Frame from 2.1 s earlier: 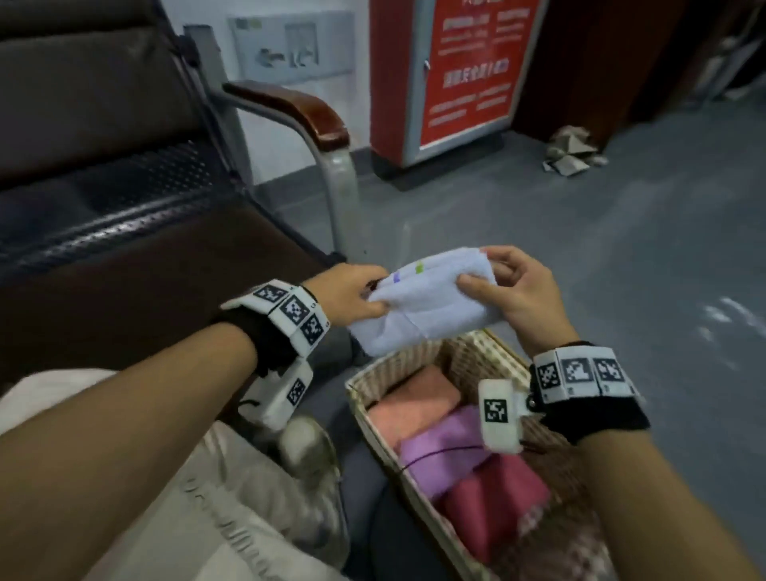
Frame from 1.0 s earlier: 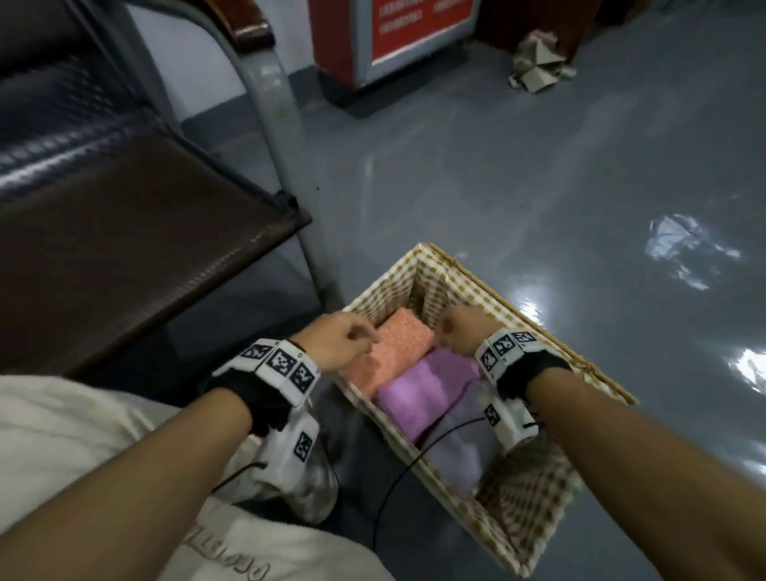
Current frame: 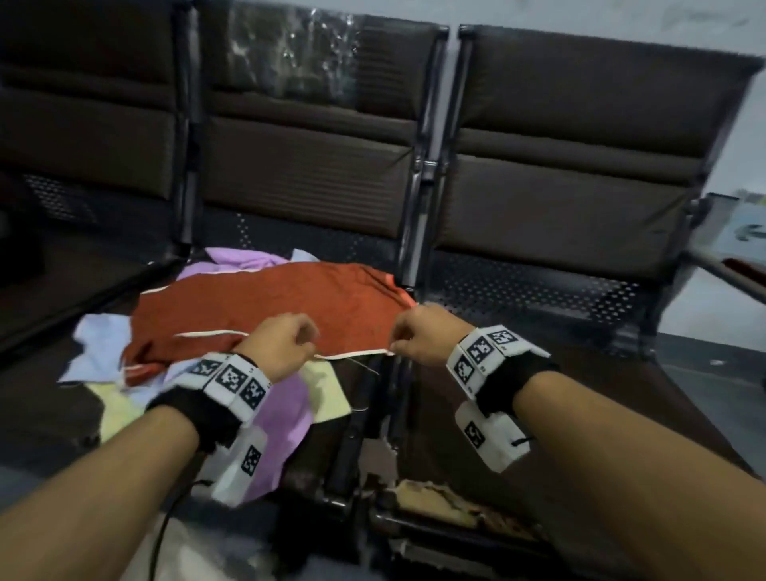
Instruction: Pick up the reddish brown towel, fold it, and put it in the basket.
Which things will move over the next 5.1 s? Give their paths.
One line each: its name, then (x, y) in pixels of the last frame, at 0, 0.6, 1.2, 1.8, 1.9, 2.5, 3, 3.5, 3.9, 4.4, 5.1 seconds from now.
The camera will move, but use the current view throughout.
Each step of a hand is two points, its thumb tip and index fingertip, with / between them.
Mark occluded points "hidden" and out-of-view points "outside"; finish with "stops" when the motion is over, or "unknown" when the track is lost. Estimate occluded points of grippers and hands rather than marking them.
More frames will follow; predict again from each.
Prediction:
reddish brown towel: (266, 311) (280, 305) (473, 338) (504, 434) (504, 436) (521, 458) (517, 418) (503, 381) (489, 368) (482, 370) (502, 384)
left hand: (309, 350)/(314, 341) (266, 347)/(263, 318) (414, 269)/(418, 282) (472, 355)/(466, 343) (479, 365)/(472, 358) (467, 435)/(443, 438) (493, 344)/(502, 347) (487, 320)/(480, 322) (455, 276)/(456, 290) (466, 344)/(461, 337) (463, 273)/(470, 294)
right hand: (391, 347)/(390, 348) (320, 348)/(319, 342) (542, 213)/(546, 213) (489, 362)/(490, 355) (494, 385)/(508, 388) (548, 494)/(568, 482) (502, 356)/(496, 329) (511, 309)/(496, 310) (520, 295)/(519, 286) (502, 307)/(491, 309) (512, 317)/(510, 319)

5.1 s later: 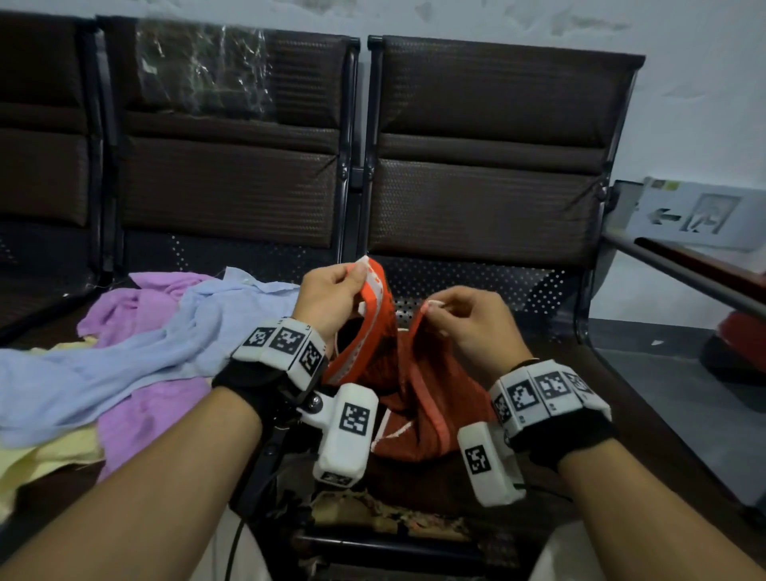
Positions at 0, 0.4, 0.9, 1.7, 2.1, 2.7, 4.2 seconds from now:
reddish brown towel: (407, 371) (421, 374) (420, 379) (385, 390) (379, 393) (400, 376) (418, 447)
left hand: (364, 262)/(378, 285) (408, 284)/(412, 295) (412, 296)/(422, 297) (281, 288)/(290, 290) (251, 293)/(261, 295) (253, 285)/(264, 282) (377, 295)/(387, 294)
right hand: (424, 305)/(422, 307) (430, 288)/(430, 297) (417, 298)/(426, 304) (472, 396)/(505, 398) (491, 380)/(496, 368) (527, 291)/(540, 290) (441, 312)/(436, 307)

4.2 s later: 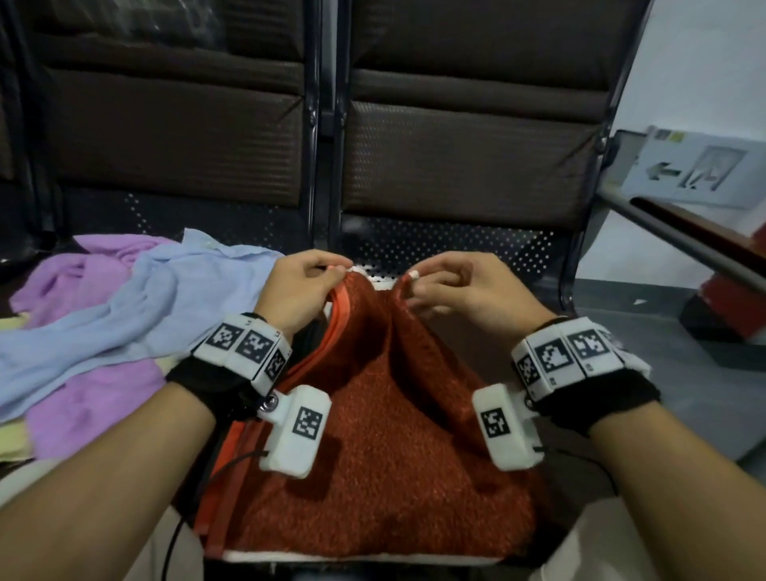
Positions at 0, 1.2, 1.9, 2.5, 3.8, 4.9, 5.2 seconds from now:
reddish brown towel: (383, 437) (378, 478) (354, 479) outside (440, 570) (436, 469) (447, 511)
left hand: (341, 269)/(353, 267) (360, 312)/(380, 306) (350, 289)/(350, 275) (293, 274)/(297, 276) (381, 420)/(383, 402) (417, 518)/(413, 449) (383, 465)/(385, 461)
right hand: (412, 292)/(407, 285) (391, 326)/(390, 308) (404, 342)/(409, 323) (430, 258)/(432, 254) (463, 516)/(471, 468) (481, 492)/(456, 447) (481, 481)/(473, 462)

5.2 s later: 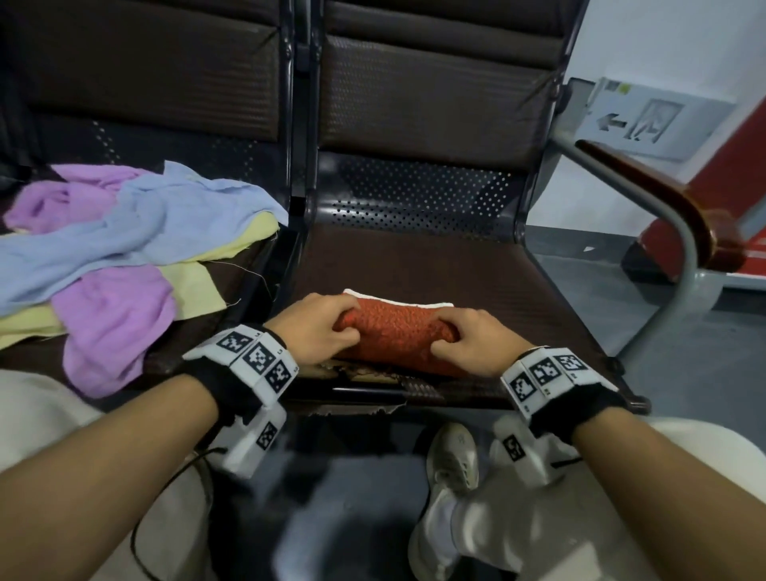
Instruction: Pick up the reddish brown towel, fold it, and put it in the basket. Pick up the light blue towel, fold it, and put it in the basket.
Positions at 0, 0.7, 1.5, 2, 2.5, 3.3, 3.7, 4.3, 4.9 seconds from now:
reddish brown towel: (397, 333) (392, 306) (739, 166) outside outside outside hidden hidden hidden
light blue towel: (138, 230) (138, 230) (138, 230) (138, 230) (138, 230) (138, 230) (138, 230) (138, 230) (98, 215)
left hand: (355, 331)/(356, 330) (357, 292)/(355, 286) (524, 218)/(533, 196) (762, 515)/(745, 472) (615, 579)/(609, 550) (534, 242)/(531, 255) (253, 212)/(249, 220) (153, 287)/(151, 283) (99, 247)/(105, 239)
right hand: (429, 343)/(425, 333) (422, 294)/(445, 306) (614, 188)/(650, 113) outside outside/(656, 569) (584, 300)/(582, 303) (333, 200)/(340, 205) (235, 268)/(239, 269) (228, 268)/(225, 266)

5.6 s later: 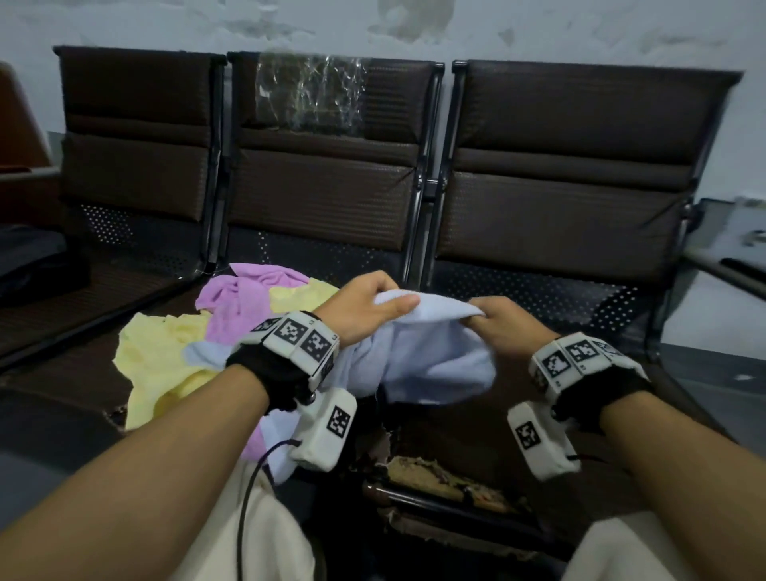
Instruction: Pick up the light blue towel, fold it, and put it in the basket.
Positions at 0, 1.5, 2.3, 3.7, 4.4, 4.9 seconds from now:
light blue towel: (401, 353) (515, 408) (487, 368) (472, 365) (462, 373) (524, 326)
left hand: (413, 291)/(399, 302) (501, 374)/(496, 374) (455, 293)/(467, 291) (399, 281)/(412, 286) (355, 289)/(362, 287) (392, 182)/(402, 183)
right hand: (459, 316)/(463, 332) (563, 414)/(550, 423) (499, 336)/(512, 335) (540, 406)/(582, 402) (568, 342)/(571, 350) (686, 248)/(684, 263)

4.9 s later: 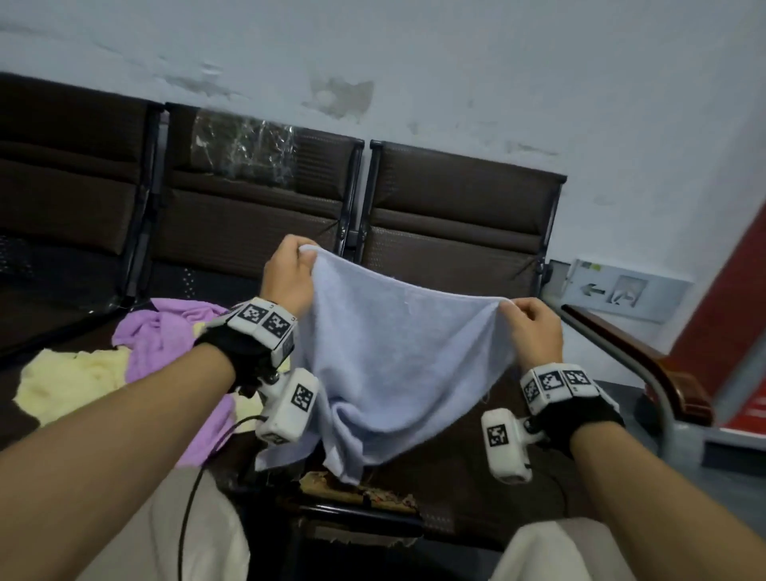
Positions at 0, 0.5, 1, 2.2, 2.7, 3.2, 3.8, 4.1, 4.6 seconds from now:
light blue towel: (395, 353) (397, 403) (383, 438) (376, 453) (379, 442) (375, 447) (386, 397) (411, 333) (425, 293)
left hand: (306, 246)/(315, 246) (315, 271)/(324, 273) (351, 315)/(357, 322) (389, 361)/(395, 362) (366, 330)/(377, 332) (363, 346)/(380, 339) (355, 272)/(370, 272) (354, 211)/(372, 211) (384, 209)/(401, 206)
right hand: (504, 300)/(503, 310) (501, 304)/(502, 312) (440, 343)/(434, 345) (392, 365)/(399, 369) (405, 379)/(425, 382) (427, 373)/(427, 367) (444, 293)/(447, 291) (456, 226)/(460, 231) (475, 236)/(472, 234)

